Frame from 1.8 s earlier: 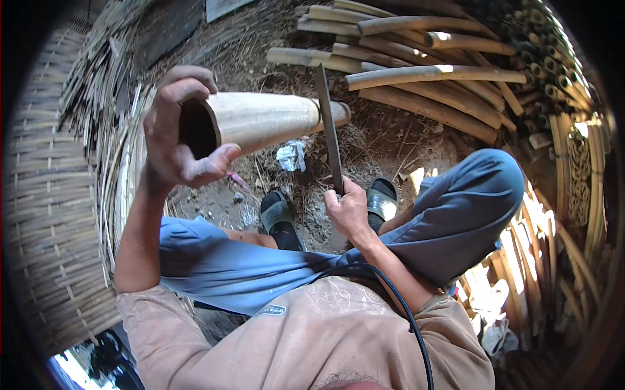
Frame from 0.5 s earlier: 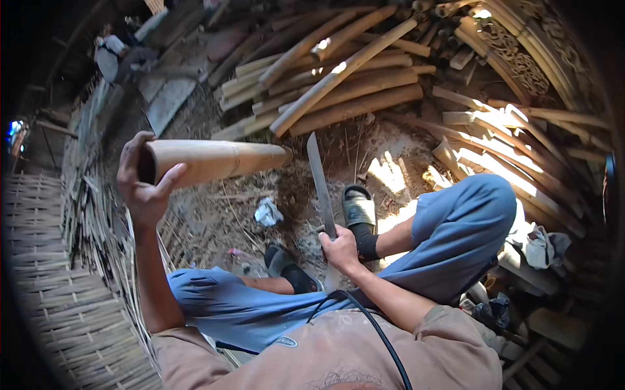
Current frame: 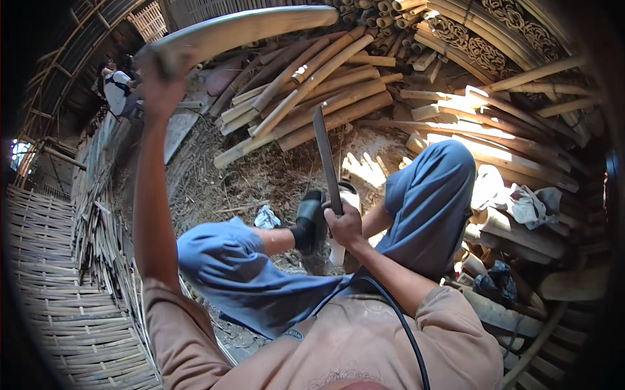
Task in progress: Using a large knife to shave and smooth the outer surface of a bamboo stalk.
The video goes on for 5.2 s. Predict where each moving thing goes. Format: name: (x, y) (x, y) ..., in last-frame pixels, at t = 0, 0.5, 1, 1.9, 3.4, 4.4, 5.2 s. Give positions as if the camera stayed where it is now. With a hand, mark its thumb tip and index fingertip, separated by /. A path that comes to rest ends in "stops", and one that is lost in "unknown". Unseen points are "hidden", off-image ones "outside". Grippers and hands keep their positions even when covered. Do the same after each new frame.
large knife with pale handle: (329, 175) (374, 123) (415, 140) (376, 162) (374, 177) (415, 139) (389, 165)
pale shaved bamboo tube: (242, 28) (394, 93) stops
thick brown bamboo tube: (518, 234) (518, 234) (518, 234) (526, 238) (362, 79) (370, 70) (344, 74)
left hand: (182, 63)/(161, 51) (252, 66)/(264, 43) (334, 108)/(354, 87) (484, 238)/(493, 215) (307, 22)/(298, 24) (344, 6)/(332, 11) (286, 14)/(282, 11)
right hand: (328, 211)/(326, 210) (367, 163)/(365, 165) (401, 156)/(401, 163) (371, 192)/(375, 193) (372, 198)/(377, 199) (407, 156)/(407, 160) (385, 176)/(386, 176)

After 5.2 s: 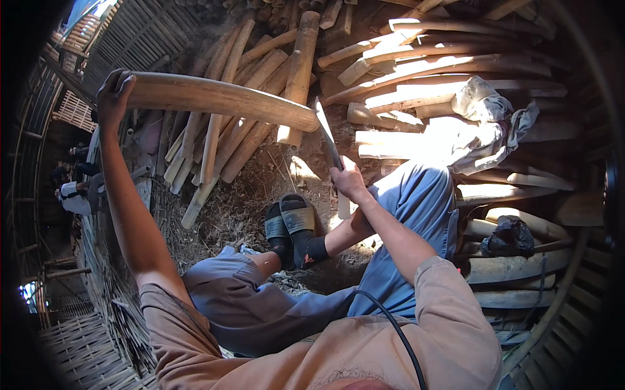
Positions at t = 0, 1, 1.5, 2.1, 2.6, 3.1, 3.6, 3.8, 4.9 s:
large knife with pale handle: (334, 154) (288, 63) (332, 162) (242, 32) (339, 158) (344, 171) (301, 150) (306, 155) (323, 160)
thick brown bamboo tube: (221, 98) (227, 131) (217, 129) (220, 126) (219, 120) (227, 103) (225, 114) (233, 115) (225, 142)
left hand: (131, 76)/(129, 73) (186, 77)/(178, 66) (187, 88)/(187, 60) (189, 91)/(184, 51) (190, 67)/(184, 54) (160, 78)/(159, 76) (155, 87)/(158, 74) (162, 87)/(165, 74) (134, 129)/(133, 134)
right hand: (335, 169)/(336, 168) (289, 74)/(287, 75) (335, 167)/(330, 165) (243, 46)/(242, 48) (343, 172)/(344, 173) (342, 187)/(343, 183) (310, 181)/(315, 160) (312, 179)/(316, 159) (327, 178)/(327, 179)

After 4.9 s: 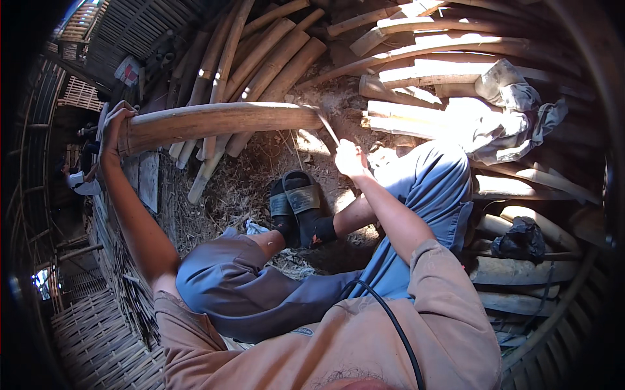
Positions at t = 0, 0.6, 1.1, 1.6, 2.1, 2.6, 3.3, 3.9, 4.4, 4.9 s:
large knife with pale handle: (332, 135) (310, 131) (298, 127) (340, 137) (339, 137) (319, 126) (336, 134) (318, 122) (310, 125) (336, 135)
thick brown bamboo tube: (225, 118) (225, 115) (205, 122) (224, 111) (222, 115) (221, 111) (218, 109) (226, 95) (215, 106) (221, 108)
left hand: (128, 113)/(128, 118) (128, 99)/(133, 101) (108, 119)/(117, 108) (120, 112)/(127, 106) (121, 111)/(131, 109) (118, 109)/(126, 102) (120, 108)/(133, 104) (116, 98)/(131, 97) (116, 101)/(126, 102) (120, 111)/(129, 107)

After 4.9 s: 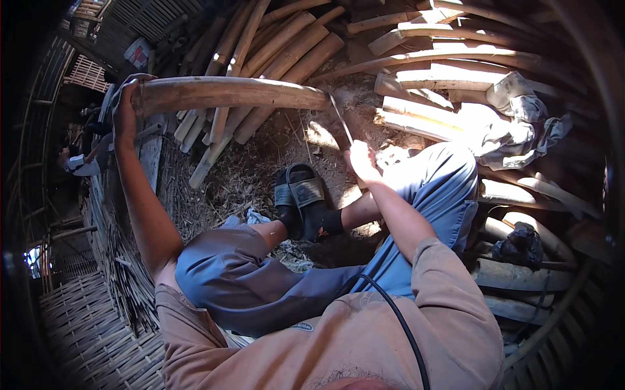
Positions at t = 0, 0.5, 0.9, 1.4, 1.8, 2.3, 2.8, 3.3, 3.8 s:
large knife with pale handle: (346, 130) (346, 129) (346, 130) (345, 130) (348, 129) (335, 119) (320, 116) (305, 112) (316, 110)
left hand: (131, 84)/(141, 81) (141, 83)/(151, 74) (133, 91)/(145, 83) (140, 82)/(154, 75) (134, 92)/(148, 79) (134, 101)/(148, 85) (131, 101)/(146, 84) (127, 87)/(141, 82) (127, 82)/(138, 81)
right hand: (345, 150)/(349, 149) (360, 149)/(361, 148) (349, 150)/(352, 151) (348, 150)/(352, 151) (350, 150)/(353, 149) (342, 152)/(347, 151) (337, 148)/(341, 144) (332, 148)/(334, 144) (335, 148)/(340, 148)

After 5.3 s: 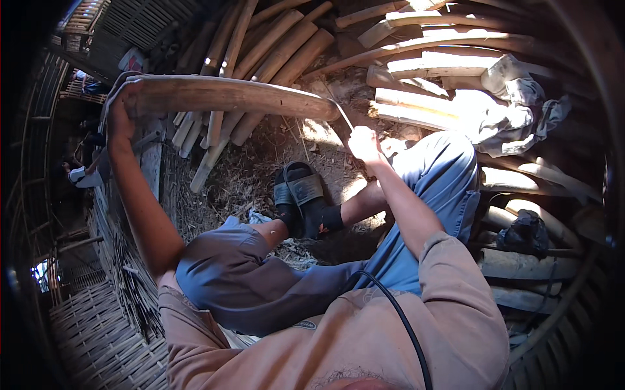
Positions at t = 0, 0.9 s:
left hand: (136, 80)/(141, 72) (137, 92)/(144, 86)

